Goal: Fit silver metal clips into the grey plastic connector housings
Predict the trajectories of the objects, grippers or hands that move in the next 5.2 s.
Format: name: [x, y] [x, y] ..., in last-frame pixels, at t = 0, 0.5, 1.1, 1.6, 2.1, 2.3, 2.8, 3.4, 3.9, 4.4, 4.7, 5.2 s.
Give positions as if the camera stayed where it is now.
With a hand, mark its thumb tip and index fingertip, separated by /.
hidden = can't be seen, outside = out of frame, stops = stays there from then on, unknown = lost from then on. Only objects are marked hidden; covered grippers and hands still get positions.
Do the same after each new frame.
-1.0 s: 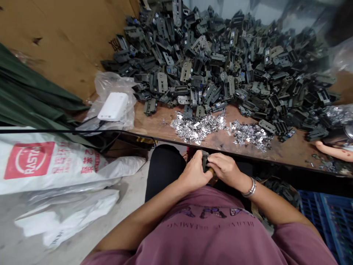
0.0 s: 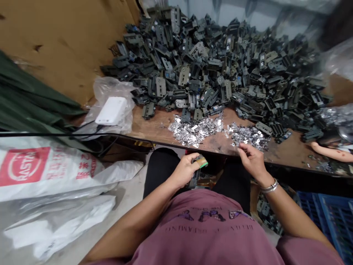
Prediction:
grey plastic connector housing: [264, 128] [267, 126] [242, 134] [214, 146] [214, 151] [215, 153] [208, 160] [209, 164] [210, 162] [211, 162] [211, 161] [207, 151]
left hand: [209, 157]/[206, 161] [212, 159]/[208, 162] [230, 158]/[226, 155] [221, 153]/[217, 152] [221, 159]/[212, 153] [221, 161]/[213, 154] [216, 170]/[212, 159] [216, 174]/[210, 165] [218, 171]/[210, 161] [215, 160]/[215, 157] [216, 159]/[214, 157] [214, 161]/[212, 154]
right hand: [239, 151]/[236, 148] [267, 133]/[270, 125] [247, 137]/[242, 135] [238, 144]/[237, 145] [231, 148]/[230, 149] [227, 153]/[226, 156] [224, 164]/[217, 165] [221, 171]/[213, 170] [216, 160]/[214, 160] [222, 149]/[217, 147] [232, 134]/[229, 135] [212, 155]/[211, 156]

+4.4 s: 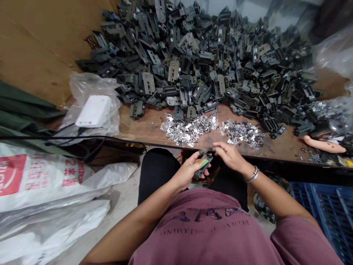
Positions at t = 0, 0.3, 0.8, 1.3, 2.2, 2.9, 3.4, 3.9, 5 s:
grey plastic connector housing: [203, 165] [203, 165] [200, 154] [198, 157] [185, 158] [180, 163] hidden hidden hidden
grey plastic connector housing: [191, 113] [191, 113] [191, 113] [191, 113] [191, 113] [191, 113] [191, 113] [186, 112] [198, 148]
left hand: [209, 160]/[209, 156] [210, 159]/[208, 156] [208, 161]/[206, 153] [207, 164]/[203, 157] [192, 158]/[187, 162] [197, 166]/[184, 160] [196, 166]/[191, 175] [206, 159]/[205, 165] [208, 152]/[204, 150]
right hand: [215, 148]/[210, 146] [225, 132]/[223, 133] [206, 155]/[204, 156] [206, 158]/[202, 160] [207, 164]/[202, 162] [206, 164]/[202, 163] [209, 137]/[205, 137] [183, 115]/[193, 113] [214, 146]/[214, 146]

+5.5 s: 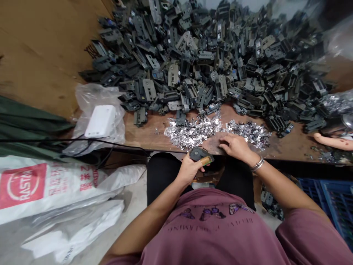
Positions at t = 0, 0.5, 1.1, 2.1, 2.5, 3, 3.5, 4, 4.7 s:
grey plastic connector housing: [200, 155] [201, 156] [205, 156] [213, 157] [210, 163] [209, 165] [209, 168] [206, 166] [199, 169]
left hand: [211, 159]/[206, 157] [212, 160]/[205, 157] [215, 161]/[207, 157] [220, 162]/[215, 152] [218, 170]/[212, 161] [216, 171]/[209, 163] [216, 175]/[212, 164] [214, 171]/[206, 162] [203, 169]/[203, 164]
right hand: [221, 144]/[220, 142] [232, 141]/[232, 142] [227, 140]/[223, 141] [222, 153]/[218, 155] [224, 164]/[215, 165] [222, 164]/[216, 165] [221, 168]/[214, 167] [221, 161]/[218, 156] [208, 159]/[203, 157]

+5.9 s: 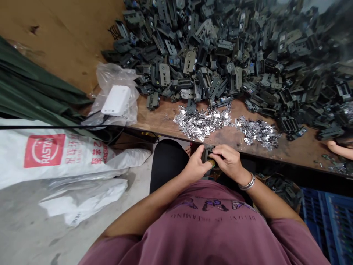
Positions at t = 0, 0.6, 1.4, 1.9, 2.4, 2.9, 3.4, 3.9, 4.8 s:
grey plastic connector housing: [223, 102] [223, 102] [223, 102] [224, 97] [210, 147] [215, 151] [211, 152] [217, 155] [212, 161]
small silver metal clip: hidden hidden hidden hidden hidden hidden [228, 136] [224, 150] hidden
left hand: [213, 163]/[211, 155] [210, 156]/[203, 160] unknown
right hand: [212, 155]/[209, 156] [218, 157]/[212, 154] [227, 123]/[225, 117] [228, 107]/[222, 101] [218, 156]/[218, 149] [236, 140]/[235, 142] [234, 139]/[231, 138] [229, 154]/[227, 156] [225, 158]/[223, 155]

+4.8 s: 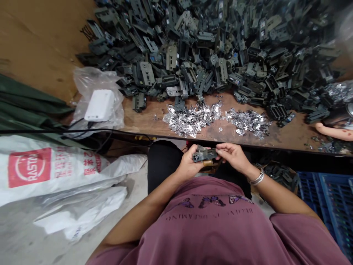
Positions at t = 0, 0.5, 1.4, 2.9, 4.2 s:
grey plastic connector housing: [205, 155] [206, 155] [202, 155] [205, 147] [187, 160]
left hand: [213, 162]/[206, 154] [206, 154]/[210, 150] [209, 149]/[207, 149] [213, 152]/[210, 145] [189, 146]/[192, 151]
right hand: [217, 151]/[215, 148] [215, 149]/[210, 143] [229, 132]/[226, 128] [211, 147]/[211, 149] [210, 158]/[205, 156]

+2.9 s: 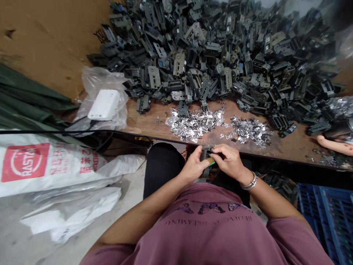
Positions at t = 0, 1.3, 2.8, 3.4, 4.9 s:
grey plastic connector housing: [206, 154] [190, 165] hidden hidden hidden
grey plastic connector housing: hidden hidden [198, 139] [202, 151] [203, 166]
left hand: [214, 159]/[211, 151] [190, 151]/[193, 157] [205, 148]/[200, 138] [207, 157]/[199, 153] [202, 174]/[203, 162]
right hand: [212, 154]/[212, 155] [211, 165]/[206, 163] [203, 149]/[203, 141] [218, 143]/[217, 145] [215, 161]/[210, 151]

